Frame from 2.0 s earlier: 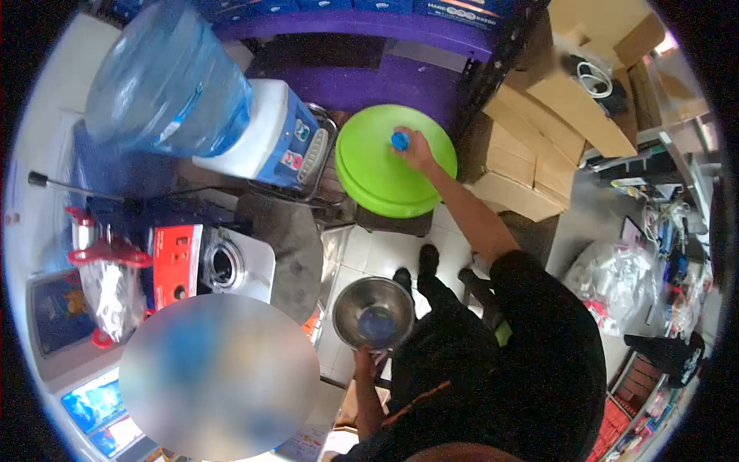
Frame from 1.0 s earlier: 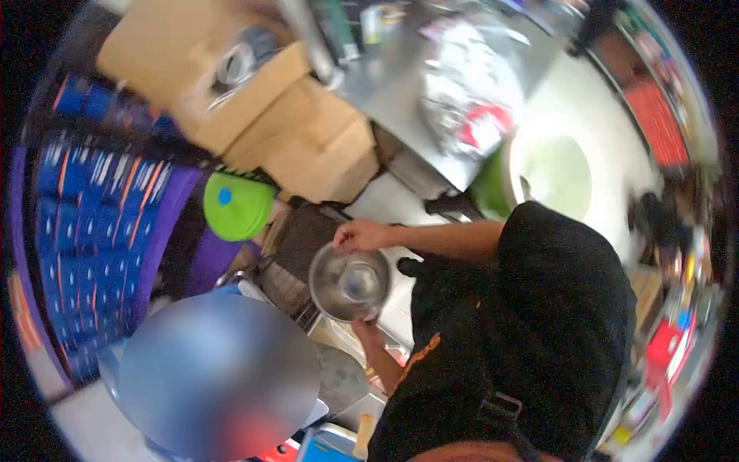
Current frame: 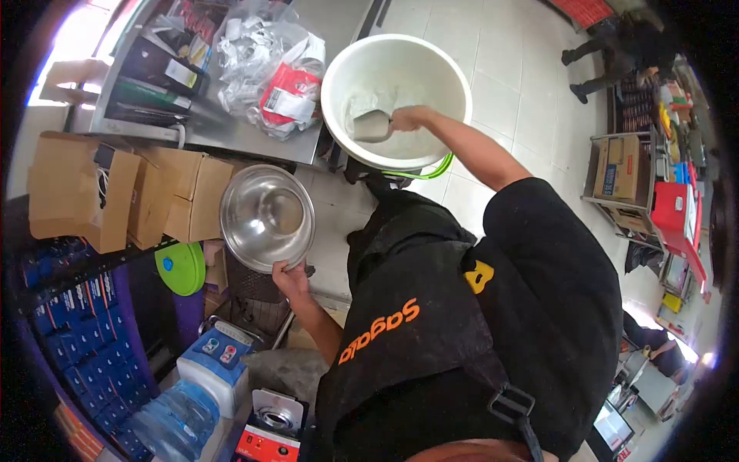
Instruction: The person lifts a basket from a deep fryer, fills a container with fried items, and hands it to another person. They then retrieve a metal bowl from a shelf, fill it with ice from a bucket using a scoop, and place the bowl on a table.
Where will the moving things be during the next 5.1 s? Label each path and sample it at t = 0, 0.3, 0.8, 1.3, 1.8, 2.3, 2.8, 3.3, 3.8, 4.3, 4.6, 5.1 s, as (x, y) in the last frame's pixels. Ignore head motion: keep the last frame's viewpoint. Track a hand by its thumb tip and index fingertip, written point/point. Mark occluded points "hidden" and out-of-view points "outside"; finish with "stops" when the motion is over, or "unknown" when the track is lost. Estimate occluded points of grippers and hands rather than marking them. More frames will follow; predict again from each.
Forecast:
stainless steel bowl: (268, 218) (253, 198) (268, 178) (272, 184) (282, 193) (276, 185) (272, 154) (296, 141) (293, 165) (298, 174) (299, 178) (300, 180)
metal ice scoop: (375, 126) (398, 118) (385, 127) (384, 131) (374, 137) (374, 127) (379, 117) (365, 85) (362, 72) (374, 123) (372, 129) (375, 134)
left hand: (283, 261)/(280, 246) (271, 238)/(267, 224) (283, 217)/(279, 204) (285, 225)/(282, 214) (295, 237)/(292, 227) (289, 230)/(283, 218) (278, 204)/(269, 191) (286, 195)/(285, 185) (290, 215)/(292, 207) (295, 222)/(297, 215) (298, 227)/(299, 220) (299, 229)/(300, 219)
right hand: (394, 131)/(400, 132) (411, 120)/(410, 118) (403, 129)/(403, 128) (397, 131)/(399, 131) (393, 137)/(393, 135) (401, 117)/(400, 116) (415, 109)/(414, 111) (413, 69)/(411, 70) (413, 65)/(410, 61) (387, 133)/(385, 130) (388, 134)/(387, 134) (395, 130)/(395, 130)

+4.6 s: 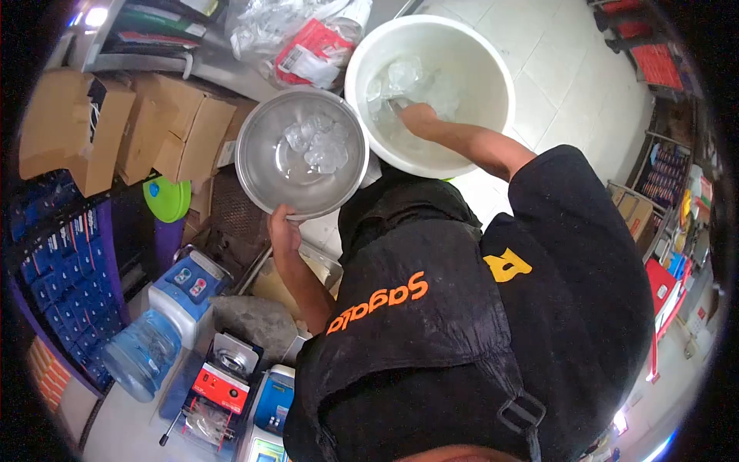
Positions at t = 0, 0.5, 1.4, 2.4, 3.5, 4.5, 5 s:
stainless steel bowl: (301, 154) (302, 153) (296, 149) (302, 153) (304, 160) (307, 164) (307, 167)
metal ice scoop: (396, 107) (397, 116) (416, 112) (420, 107) (401, 106) (398, 113) (394, 120)
right hand: (411, 121)/(410, 119) (419, 121)/(420, 120) (456, 118)/(449, 113) (445, 106)/(444, 104) (411, 116)/(412, 117) (412, 118)/(413, 115) (415, 124)/(414, 121)

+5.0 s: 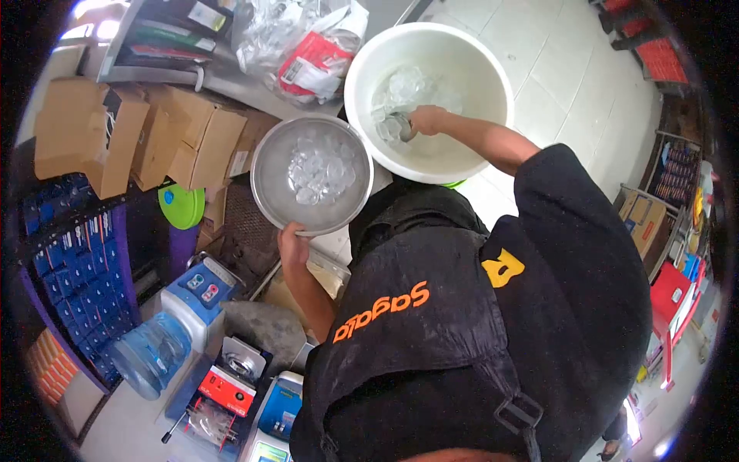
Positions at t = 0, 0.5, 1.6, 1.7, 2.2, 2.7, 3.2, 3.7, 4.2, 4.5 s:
stainless steel bowl: (312, 174) (309, 171) (303, 156) (304, 155) (307, 155) (305, 155) (303, 171) (252, 177) (229, 188) (243, 178)
metal ice scoop: (396, 127) (407, 130) (409, 97) (393, 99) (329, 117) (379, 79) (427, 100) (423, 107) (419, 114) (419, 114)
left hand: (298, 224)/(299, 210) (294, 222)/(295, 206) (278, 208)/(283, 198) (279, 209)/(283, 198) (283, 210)/(289, 197) (281, 209)/(285, 192) (281, 223)/(284, 207) (244, 223)/(250, 213) (182, 214)/(186, 210) (169, 191)/(161, 188)
right hand: (417, 130)/(416, 127) (448, 127)/(440, 119) (472, 102)/(461, 98) (460, 102)/(449, 94) (394, 125)/(377, 102) (464, 93)/(449, 75) (461, 100)/(460, 93) (280, 152)/(294, 129) (243, 178)/(248, 167) (253, 185)/(267, 170)

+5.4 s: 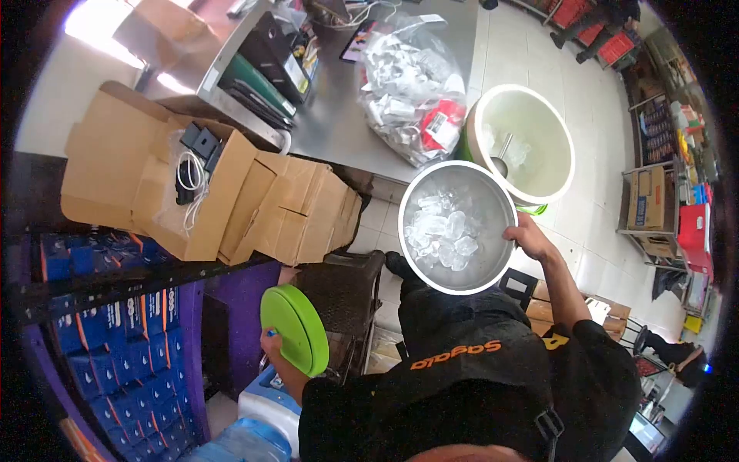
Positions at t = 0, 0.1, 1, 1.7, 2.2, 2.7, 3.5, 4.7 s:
green bucket lid with blue knob: (293, 330) (301, 337) (556, 203) (564, 147) (623, 150) hidden hidden hidden
stainless steel bowl: (458, 228) (473, 226) (629, 237) (634, 244) (658, 204) (659, 277) (681, 299) (692, 320)
left hand: (276, 333)/(273, 328) (282, 340)/(280, 334) (534, 199)/(540, 170) (549, 143)/(553, 128) (631, 135)/(627, 131) (668, 218)/(665, 217) (680, 265)/(678, 264) (690, 300)/(689, 297)
right hand: (508, 236)/(498, 220) (522, 236)/(511, 222) (635, 271)/(634, 266) (636, 274)/(636, 270) (662, 231)/(661, 228) (655, 290)/(653, 291) (677, 309)/(676, 310) (690, 329)/(689, 328)

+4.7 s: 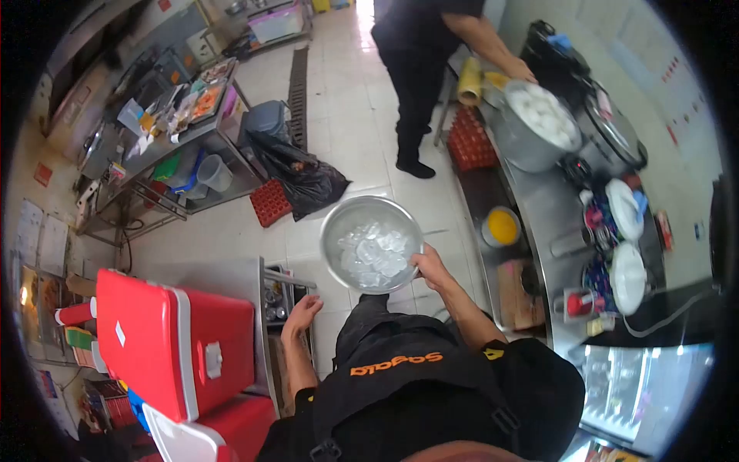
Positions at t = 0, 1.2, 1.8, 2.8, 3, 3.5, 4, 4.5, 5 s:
stainless steel bowl: (372, 244) (334, 47) (320, 16) (253, 15) (248, 16) (241, 11) (232, 9) (221, 12) (217, 16)
left hand: (321, 302)/(317, 297) (303, 68)/(301, 73) (273, 27)/(273, 31) (235, 43)/(234, 49) (222, 44)/(220, 49) (209, 36)/(206, 39) (198, 36)/(192, 43) (189, 37)/(184, 43) (178, 26)/(174, 29)
right hand: (412, 260)/(406, 245) (355, 51)/(356, 50) (333, 20)/(336, 20) (264, 12)/(264, 13) (259, 13)/(258, 14) (250, 10)/(250, 10) (239, 7)/(240, 8) (228, 10)/(229, 11) (223, 15)/(223, 15)

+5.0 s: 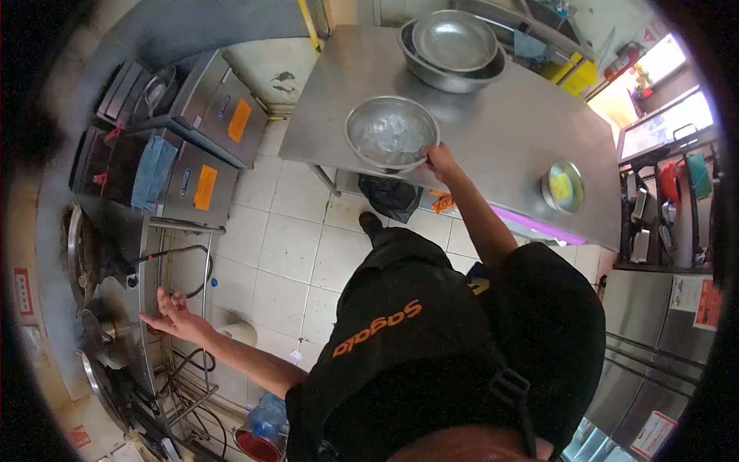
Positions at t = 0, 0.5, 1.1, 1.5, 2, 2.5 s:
stainless steel bowl: (393, 134) (358, 59) (356, 47) (356, 47) hidden hidden
left hand: (162, 304)/(145, 311) (171, 267)/(163, 278) (169, 292)/(168, 290) (200, 359)/(209, 355) (281, 457)/(291, 460) outside
right hand: (425, 153)/(423, 146) (379, 71)/(378, 70) (329, 106)/(328, 109) (220, 158)/(221, 159) (198, 305)/(199, 304) (176, 351)/(179, 350)

